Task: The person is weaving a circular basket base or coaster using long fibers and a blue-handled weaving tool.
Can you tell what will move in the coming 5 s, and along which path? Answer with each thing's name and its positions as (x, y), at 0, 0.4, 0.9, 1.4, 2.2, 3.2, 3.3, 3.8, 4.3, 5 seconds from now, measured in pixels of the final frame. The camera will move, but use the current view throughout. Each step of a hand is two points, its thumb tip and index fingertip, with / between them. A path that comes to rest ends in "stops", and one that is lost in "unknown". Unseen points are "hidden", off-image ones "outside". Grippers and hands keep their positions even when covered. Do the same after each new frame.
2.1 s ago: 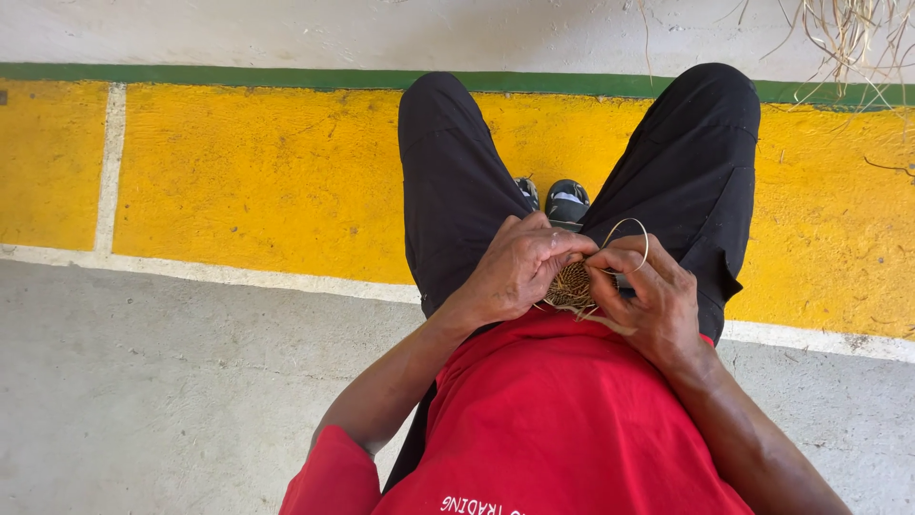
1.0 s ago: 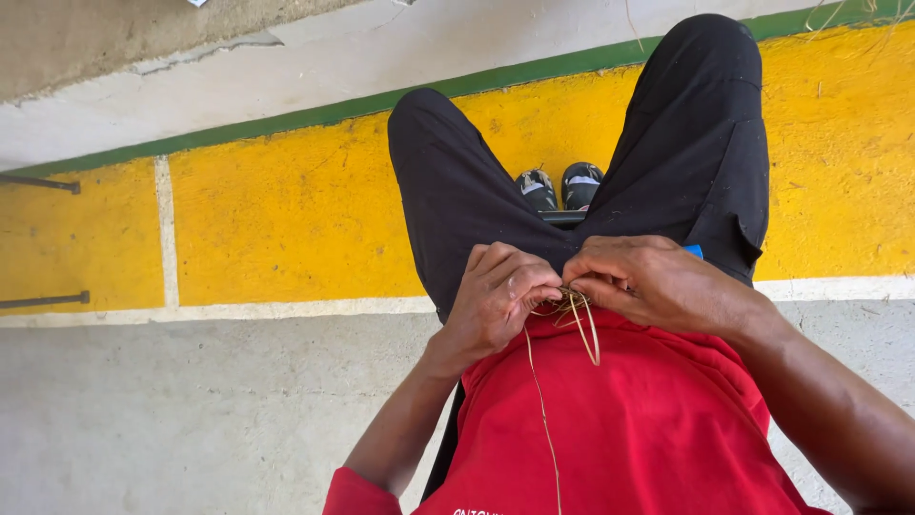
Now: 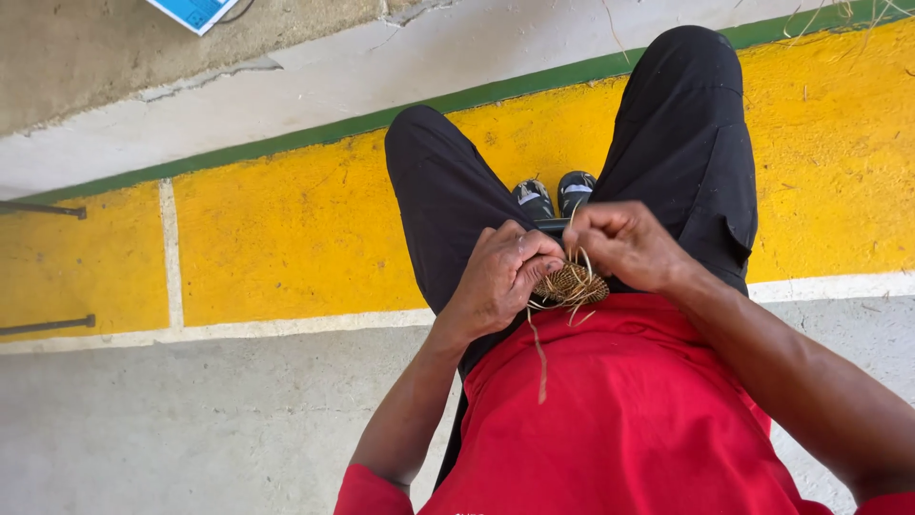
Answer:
long tan fiber strand: (576, 233) (604, 181) (589, 196) (592, 197) (593, 211) (567, 247) (561, 231) (578, 226) (579, 212) (587, 201)
left hand: (560, 263)/(558, 261) (558, 259)/(560, 257) (551, 250)/(565, 241) (553, 250)/(566, 240) (555, 251)/(566, 235) (551, 271)/(548, 267) (553, 268)/(552, 266) (561, 265)/(562, 261) (545, 248)/(562, 243) (550, 245)/(564, 239)
right hand: (576, 235)/(577, 253) (621, 142)/(625, 183) (587, 268)/(585, 254) (584, 259)/(583, 247) (568, 260)/(568, 250) (576, 232)/(575, 234) (598, 166)/(595, 171) (586, 147)/(583, 157) (621, 170)/(614, 169) (579, 262)/(578, 248)

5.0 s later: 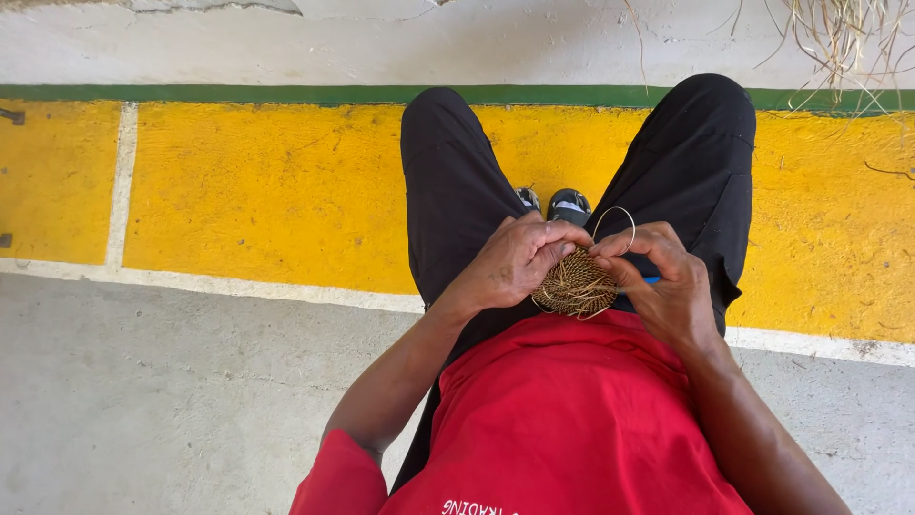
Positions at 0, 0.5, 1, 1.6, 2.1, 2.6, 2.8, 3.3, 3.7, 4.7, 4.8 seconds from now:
round woven fiber coaster: (576, 283) (570, 284) (576, 286) (575, 286) (576, 286) (574, 277) (576, 283) (575, 283) (569, 286) (572, 300) (582, 308)
long tan fiber strand: (620, 209) (617, 220) (611, 257) (605, 201) (585, 226) (599, 216) (606, 210) (612, 206) (609, 224) (600, 265) (613, 297)
left hand: (572, 246)/(586, 242) (575, 251)/(589, 243) (573, 257)/(591, 252) (569, 258)/(587, 252) (569, 255)/(586, 251) (568, 239)/(577, 236) (572, 245)/(582, 242) (575, 246)/(582, 237) (574, 248)/(581, 240) (574, 278)/(586, 252) (580, 300)/(589, 274)
right hand: (599, 267)/(602, 253) (589, 265)/(593, 252) (602, 274)/(594, 260) (642, 163)/(642, 162) (587, 189)/(614, 209) (633, 177)/(620, 186) (614, 273)/(608, 251) (606, 256)/(608, 244) (594, 267)/(598, 254) (600, 287)/(597, 271) (619, 274)/(611, 258)

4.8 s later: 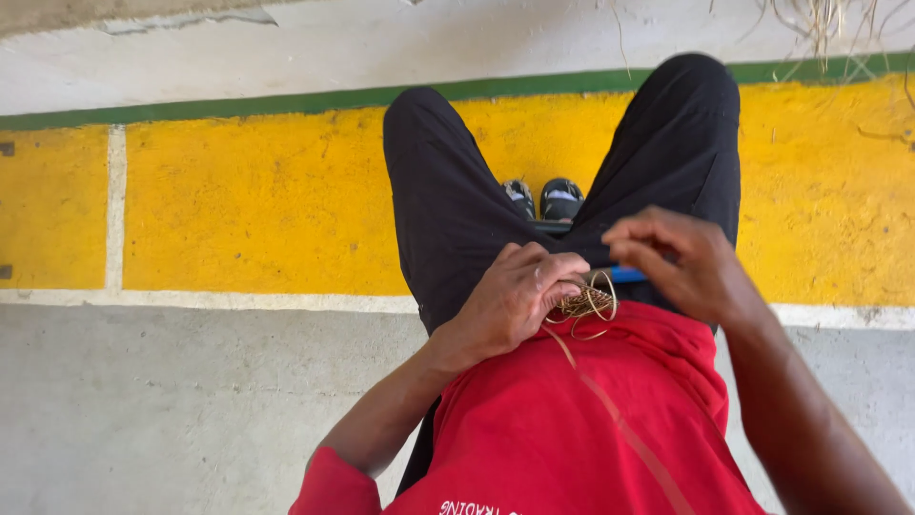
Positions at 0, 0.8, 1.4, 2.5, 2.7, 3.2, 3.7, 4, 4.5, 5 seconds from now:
round woven fiber coaster: (579, 302) (572, 310) (577, 306) (559, 240) (552, 232) (569, 238) (547, 276) (551, 294) (551, 298) (553, 290)
long tan fiber strand: (610, 289) (589, 342) (572, 310) (504, 163) (506, 163) (549, 200) (556, 235) (519, 248) (534, 268) (562, 257)
left hand: (577, 294)/(584, 268) (564, 309)/(576, 299) (566, 294)/(566, 286) (520, 220)/(516, 210) (523, 235)/(515, 220) (530, 272)/(530, 248) (528, 299)/(528, 282) (515, 327)/(529, 314) (517, 321)/(519, 317) (536, 292)/(514, 277)
right hand: (615, 265)/(606, 249) (596, 304)/(602, 297) (585, 286)/(582, 289) (598, 277)/(596, 241) (589, 257)/(584, 231) (607, 241)/(596, 219) (577, 298)/(569, 275) (586, 309)/(574, 295) (595, 321)/(574, 311) (597, 301)/(581, 286)

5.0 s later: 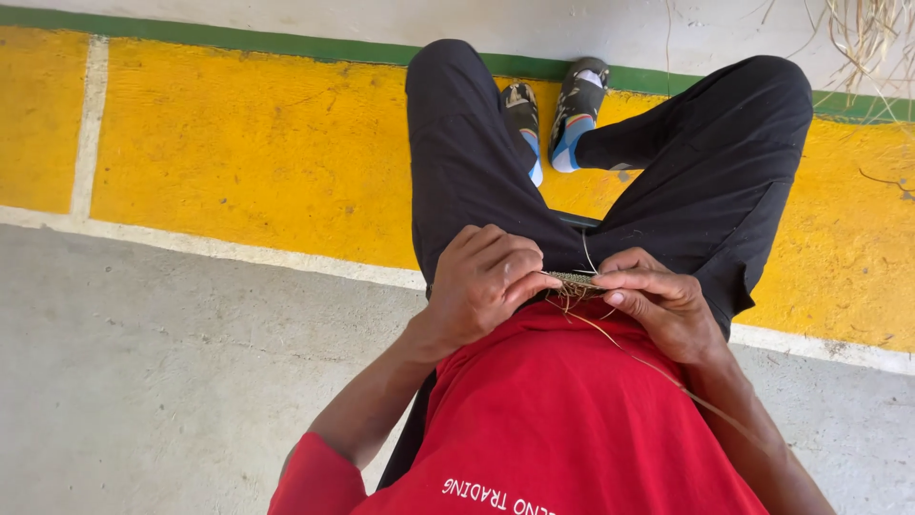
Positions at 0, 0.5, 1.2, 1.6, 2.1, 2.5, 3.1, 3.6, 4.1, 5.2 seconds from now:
long tan fiber strand: (586, 250) (569, 248) (559, 244) (567, 236) (596, 222) (640, 197) (648, 216) (643, 243) (643, 249) (601, 279)
left hand: (557, 284)/(538, 266) (557, 286)/(535, 260) (544, 270)/(553, 275) (579, 253)/(581, 243) (583, 235)/(582, 234) (575, 236)/(598, 230) (568, 256)/(600, 239) (573, 260)/(603, 243) (569, 264)/(603, 248) (569, 275)/(577, 268)
right hand: (611, 299)/(598, 282) (597, 300)/(584, 283) (596, 304)/(582, 283) (593, 264)/(604, 244) (602, 212)/(591, 222) (664, 254)/(657, 249) (633, 260)/(646, 247) (596, 278)/(605, 269) (590, 277)/(602, 271) (586, 293)/(604, 294)

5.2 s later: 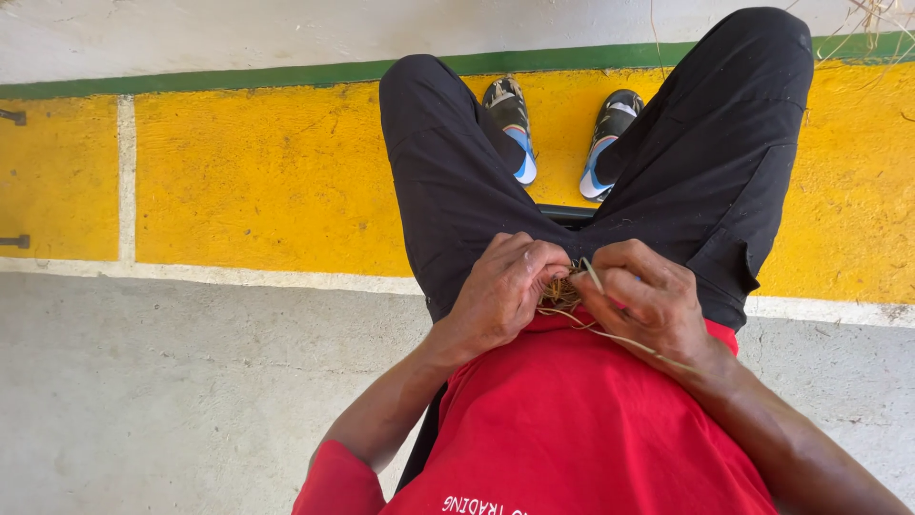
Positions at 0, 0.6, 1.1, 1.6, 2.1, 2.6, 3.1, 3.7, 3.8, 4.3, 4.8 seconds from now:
round woven fiber coaster: (562, 292) (563, 294) (567, 273) (568, 281) (565, 275) (571, 275) (567, 274) (565, 275) (565, 276) (566, 282) (581, 282)
long tan fiber strand: (590, 272) (589, 299) (569, 221) (578, 232) (576, 228) (600, 237) (610, 231) (608, 235) (608, 240) (607, 247) (602, 266)
left hand: (557, 272)/(563, 264) (556, 282)/(554, 269) (559, 248)/(561, 238) (563, 257)/(562, 250) (553, 238)/(558, 241) (564, 248)/(583, 237) (565, 245)/(582, 233) (568, 249)/(583, 233) (566, 250)/(584, 232) (559, 265)/(582, 244) (564, 268)/(567, 254)
right hand: (577, 287)/(595, 287) (578, 283)/(566, 266) (597, 214)/(584, 204) (588, 193)/(598, 199) (597, 192)/(591, 199) (601, 281)/(602, 264) (590, 269)/(598, 253) (594, 260)/(594, 250) (590, 262)/(590, 250) (587, 268)/(593, 258) (594, 260)/(579, 247)

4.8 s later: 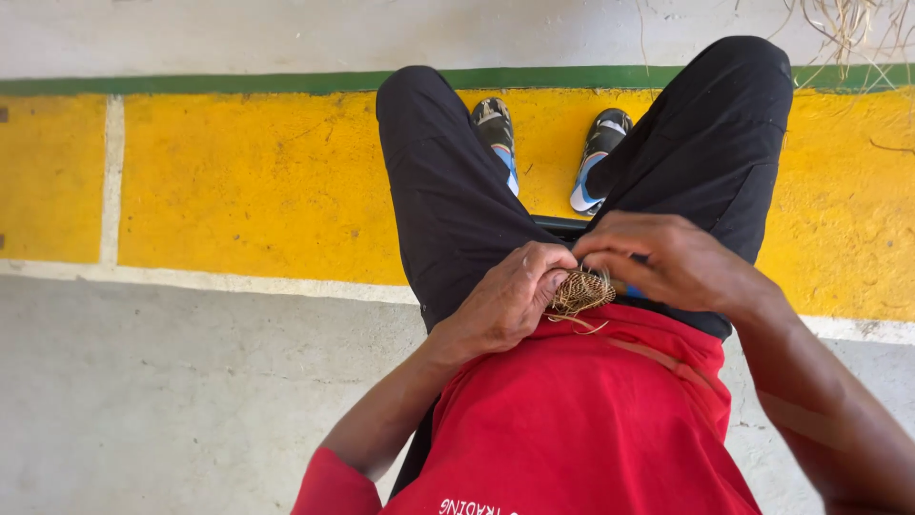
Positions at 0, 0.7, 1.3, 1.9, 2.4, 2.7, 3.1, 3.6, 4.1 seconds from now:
round woven fiber coaster: (580, 290) (577, 286) (573, 276) (569, 281) (565, 282) (563, 285) (565, 286) (571, 287) (577, 300)
long tan fiber strand: (600, 275) (573, 256) (590, 229) (603, 233) (606, 240) (600, 250) (590, 250) (580, 267) (598, 278)
left hand: (564, 277)/(567, 262) (563, 257)/(562, 252) (559, 243)/(569, 241) (569, 246)/(587, 239) (569, 248)/(585, 237) (571, 254)/(585, 241) (562, 255)/(582, 234) (557, 277)/(559, 265) (561, 290)/(561, 271)
right hand: (593, 269)/(578, 256) (579, 245)/(572, 228) (610, 198)/(602, 209) (601, 264)/(605, 248) (592, 263)/(598, 253) (588, 270)/(590, 259) (583, 277)/(600, 253) (577, 295)/(590, 281) (601, 262)/(585, 265)

